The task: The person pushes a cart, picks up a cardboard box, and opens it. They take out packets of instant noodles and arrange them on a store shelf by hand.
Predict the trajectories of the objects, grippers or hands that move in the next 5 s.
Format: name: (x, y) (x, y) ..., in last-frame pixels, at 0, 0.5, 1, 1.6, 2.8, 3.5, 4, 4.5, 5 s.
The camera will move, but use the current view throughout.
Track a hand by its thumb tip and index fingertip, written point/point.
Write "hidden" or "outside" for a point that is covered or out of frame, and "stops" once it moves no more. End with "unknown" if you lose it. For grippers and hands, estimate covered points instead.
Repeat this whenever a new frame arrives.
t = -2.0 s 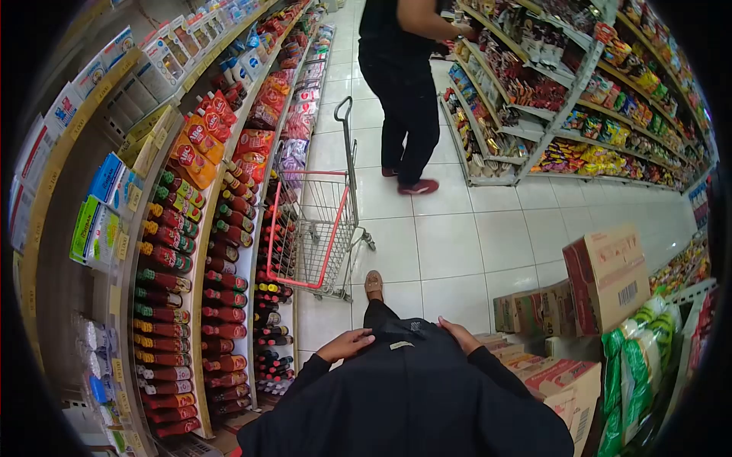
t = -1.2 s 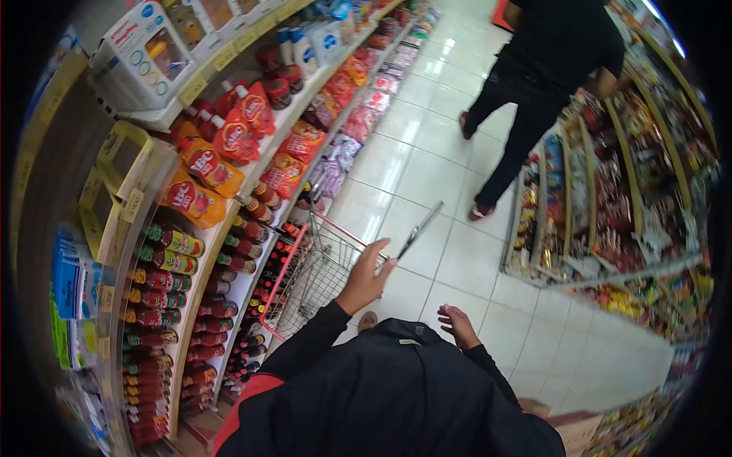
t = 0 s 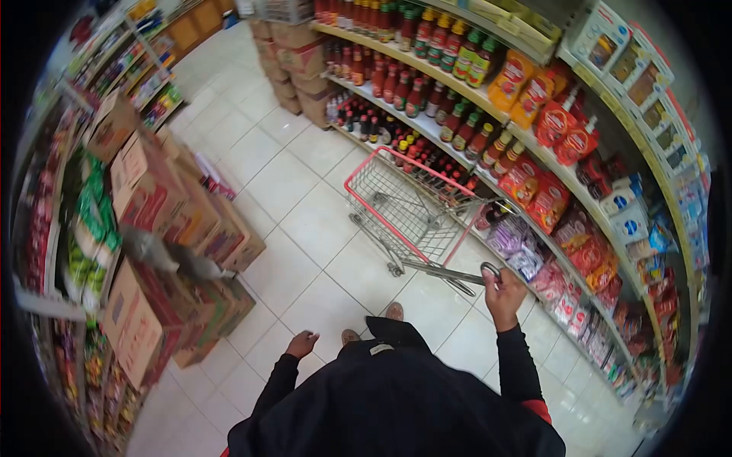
wire shopping cart with red rim: (409, 209) (387, 244) (342, 280) (270, 341) (187, 409) (155, 419) stops
cardboard noodle box with red print: (143, 320) (143, 320) (143, 320) (143, 320) (139, 333) (138, 327) (135, 330) (127, 345) (124, 409)
strip of clear packing tape: hidden hidden hidden hidden (136, 328) (138, 322) (133, 326) (121, 338) (115, 404)
left hand: (316, 332)/(313, 333) (365, 395)/(361, 399) (401, 408)/(403, 413) (327, 413)/(324, 405) outside (129, 431)/(123, 436) (135, 370)/(146, 363) (123, 379)/(132, 371) (132, 447)/(138, 438)
right hand: (484, 272)/(496, 281) (515, 276)/(531, 277) (458, 285)/(477, 276) (324, 381)/(322, 371) (149, 293)/(155, 284) (136, 290)/(144, 293) (145, 282)/(152, 289) (128, 295)/(139, 300) (100, 360)/(109, 362)

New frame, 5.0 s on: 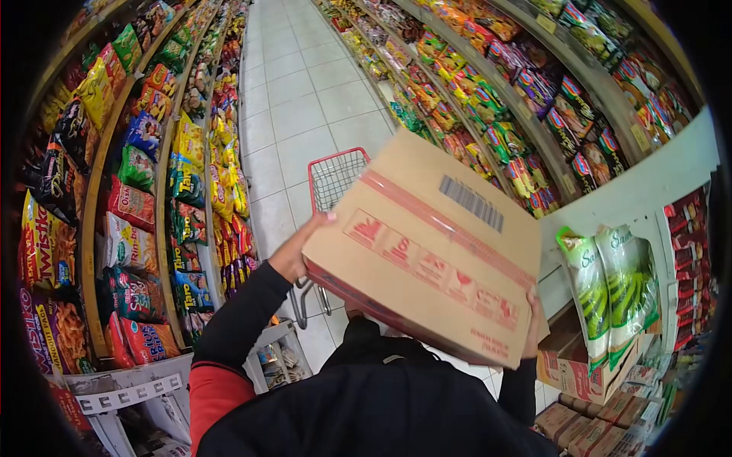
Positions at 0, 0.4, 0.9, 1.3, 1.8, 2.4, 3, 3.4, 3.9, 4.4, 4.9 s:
wire shopping cart with red rim: (340, 194) (340, 194) (340, 194) (372, 222) (351, 185) (309, 130) (329, 74) (319, 75) stops
cardboard noodle box with red print: (426, 246) (350, 167) (349, 196) (357, 198) (357, 198) (340, 115) (361, 93) stops
strip of clear packing tape: (440, 223) (352, 159) (348, 191) (352, 193) (352, 193) (341, 108) (363, 90) (362, 91) (361, 91) stops
left hand: (333, 215)/(351, 223) (262, 198)/(280, 198) (288, 241)/(301, 240) (300, 304)/(295, 295) (272, 224)/(266, 216) (253, 114)/(256, 104) (274, 59)/(287, 50) (306, 40)/(312, 39) (335, 51)/(335, 59) (336, 54)/(339, 54) (337, 63)/(337, 59)
right hand: (533, 295)/(513, 280) (440, 169)/(429, 171) (408, 184)/(406, 185) (432, 249)/(438, 247) (407, 243)/(412, 243) (366, 176)/(371, 179) (396, 85)/(406, 82) (392, 85)/(401, 85) (390, 84)/(399, 87) (388, 86)/(400, 86) (399, 91)/(399, 96)

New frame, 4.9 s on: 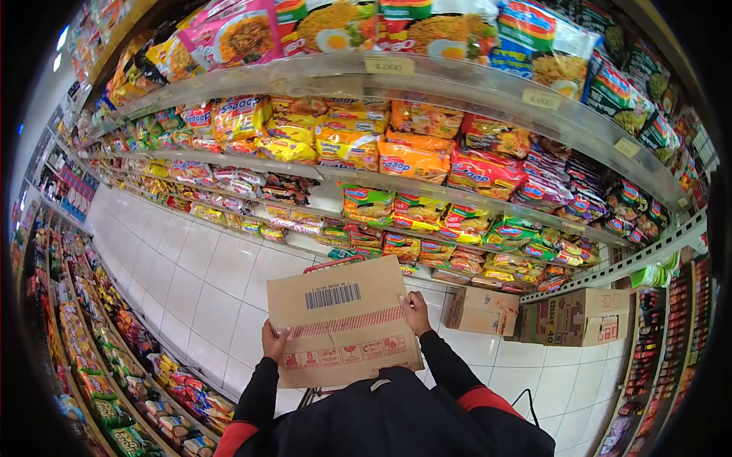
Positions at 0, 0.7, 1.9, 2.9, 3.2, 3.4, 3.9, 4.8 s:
strip of clear packing tape: (341, 323) (342, 325) (338, 337) (310, 347) (246, 374) (225, 379) (224, 387) hidden
left hand: (289, 328)/(274, 317) (291, 332)/(277, 323) (338, 344)/(330, 322) (282, 362)/(284, 358) (196, 390)/(195, 386) (167, 397)/(166, 394) (160, 408)/(149, 405) (268, 361)/(271, 365)
right hand: (400, 298)/(406, 302) (411, 311)/(406, 306) (404, 304)/(407, 295) (396, 329)/(389, 304) (396, 328)/(388, 303) (397, 328)/(387, 302) (394, 329)/(386, 302) (391, 337)/(385, 313)

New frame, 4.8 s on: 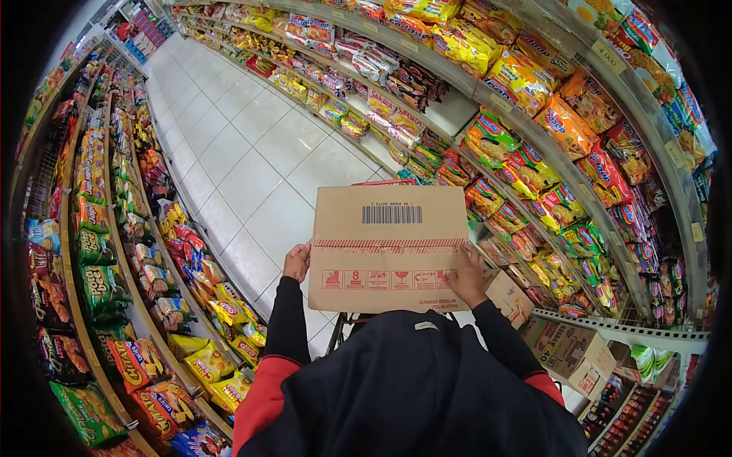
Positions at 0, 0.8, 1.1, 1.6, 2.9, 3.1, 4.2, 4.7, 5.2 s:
wire shopping cart with red rim: (349, 320) (349, 320) (349, 320) hidden (323, 333) (285, 315) (289, 245) (293, 176) (293, 176)
cardboard noodle box with red print: (389, 248) (389, 244) (391, 248) (396, 251) (380, 261) (364, 255) (334, 213) (325, 178) (334, 178)
left hand: (307, 243)/(308, 248) (298, 231)/(301, 229) (342, 301)/(343, 282) (367, 316)/(360, 299) (268, 339)/(275, 324) (245, 314)/(250, 300) (225, 161)/(216, 164) (284, 179)/(234, 151) (325, 268)/(315, 247)
right hand: (453, 272)/(461, 246) (473, 249)/(456, 263) (441, 319)/(429, 302) (403, 313)/(404, 301) (449, 304)/(488, 297) (426, 299)/(455, 298) (388, 290)/(405, 272) (387, 222)/(380, 193) (424, 199)/(413, 179)

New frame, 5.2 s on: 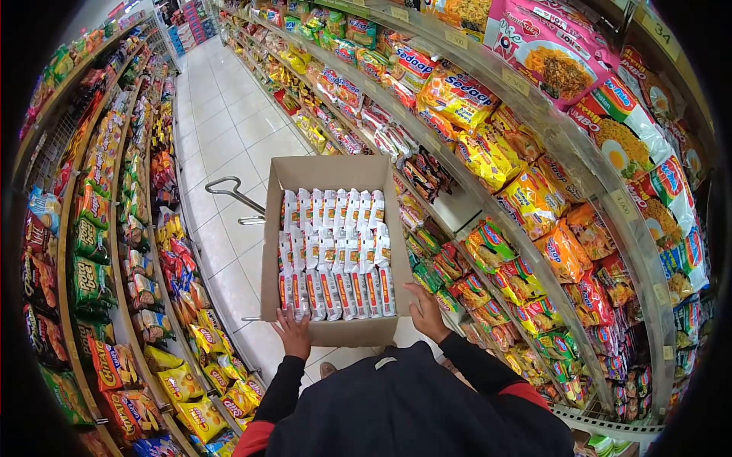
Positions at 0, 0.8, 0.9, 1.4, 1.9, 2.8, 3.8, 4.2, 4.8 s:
wire shopping cart with red rim: (263, 246) (263, 165) (268, 161) (301, 146) (313, 136) (234, 187) stops
cardboard noodle box with red print: (334, 254) (312, 250) (312, 249) (333, 246) (341, 234) (335, 239) stops
left hand: (310, 334)/(304, 315) (243, 276)/(244, 272) (243, 269)/(244, 265) (255, 240)/(257, 237) (296, 288)/(281, 261) (310, 303)/(293, 270) (276, 188)/(266, 161) (271, 208)/(266, 181) (304, 298)/(276, 275)
right hand: (413, 303)/(407, 283) (355, 354)/(358, 346) (343, 350)/(346, 343) (315, 327)/(318, 324) (320, 287)/(320, 301) (408, 217)/(417, 186) unknown

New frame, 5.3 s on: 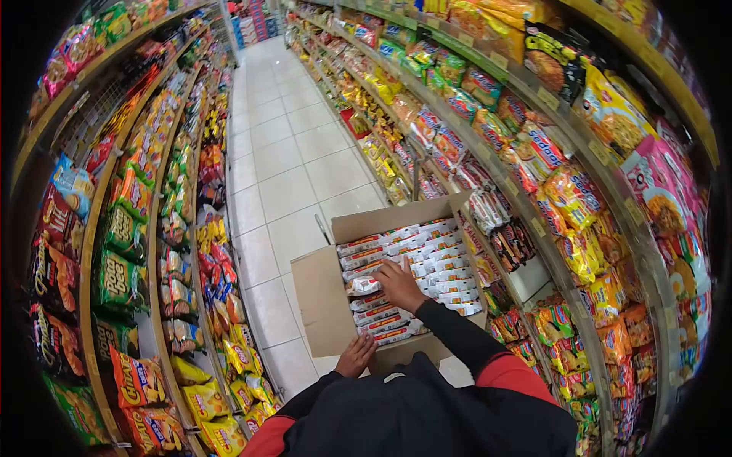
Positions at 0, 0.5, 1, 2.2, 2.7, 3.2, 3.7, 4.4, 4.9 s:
white Indomie jumbo noodle packet: (369, 284) (503, 315) (659, 369) (713, 226) hidden hidden hidden (709, 221) hidden
left hand: (368, 358)/(376, 342) (480, 323)/(482, 305) (579, 358)/(592, 326) (708, 249)/(702, 226) unknown
right hand: (384, 284)/(374, 276) (495, 365)/(495, 354) (678, 366)/(679, 350) (711, 233)/(712, 230) unknown

